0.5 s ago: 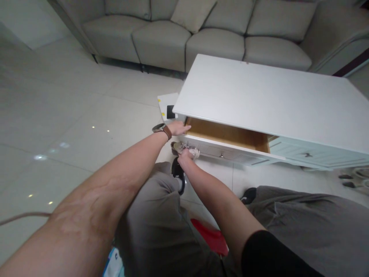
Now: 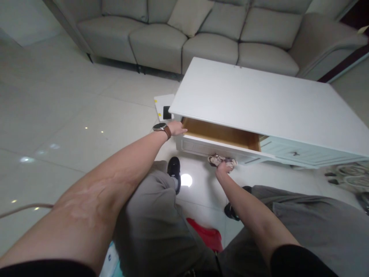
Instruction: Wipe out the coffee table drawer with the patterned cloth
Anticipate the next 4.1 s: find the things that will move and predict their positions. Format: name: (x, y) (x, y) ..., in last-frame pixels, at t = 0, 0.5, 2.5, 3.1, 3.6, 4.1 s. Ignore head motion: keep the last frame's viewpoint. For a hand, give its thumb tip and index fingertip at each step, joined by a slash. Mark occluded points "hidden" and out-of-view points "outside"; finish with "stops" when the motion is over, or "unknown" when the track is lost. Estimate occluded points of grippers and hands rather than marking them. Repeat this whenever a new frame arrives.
patterned cloth: (223, 162) (264, 151) hidden (170, 147) (174, 138) (179, 125)
left hand: (188, 130)/(181, 133) (199, 133)/(197, 134) unknown
right hand: (225, 161)/(231, 159) (266, 152)/(268, 147) (242, 160)/(237, 152) (244, 162)/(238, 152) (243, 162)/(237, 153) (238, 154)/(233, 144)

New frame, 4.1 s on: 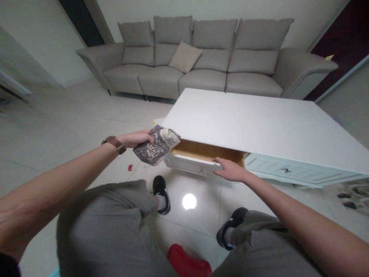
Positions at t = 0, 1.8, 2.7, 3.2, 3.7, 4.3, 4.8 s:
patterned cloth: (157, 145) (254, 181) (262, 171) (267, 164) (228, 165) (226, 165) (223, 163)
left hand: (157, 145)/(161, 141) (174, 159)/(183, 159) stops
right hand: (213, 171)/(211, 161) (255, 175)/(252, 174) unknown

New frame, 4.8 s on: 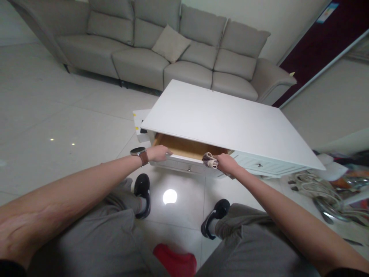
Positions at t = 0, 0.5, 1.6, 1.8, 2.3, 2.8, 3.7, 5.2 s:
patterned cloth: (212, 161) (212, 160) (211, 160) (211, 160) (211, 160) (210, 160) (228, 134) (223, 128)
right hand: (214, 164)/(212, 162) (215, 163)/(212, 162) (214, 163)/(211, 161) (214, 163)/(211, 161) (214, 163)/(211, 161) (215, 163)/(211, 160) (231, 141)/(230, 139) (210, 155)/(206, 140)

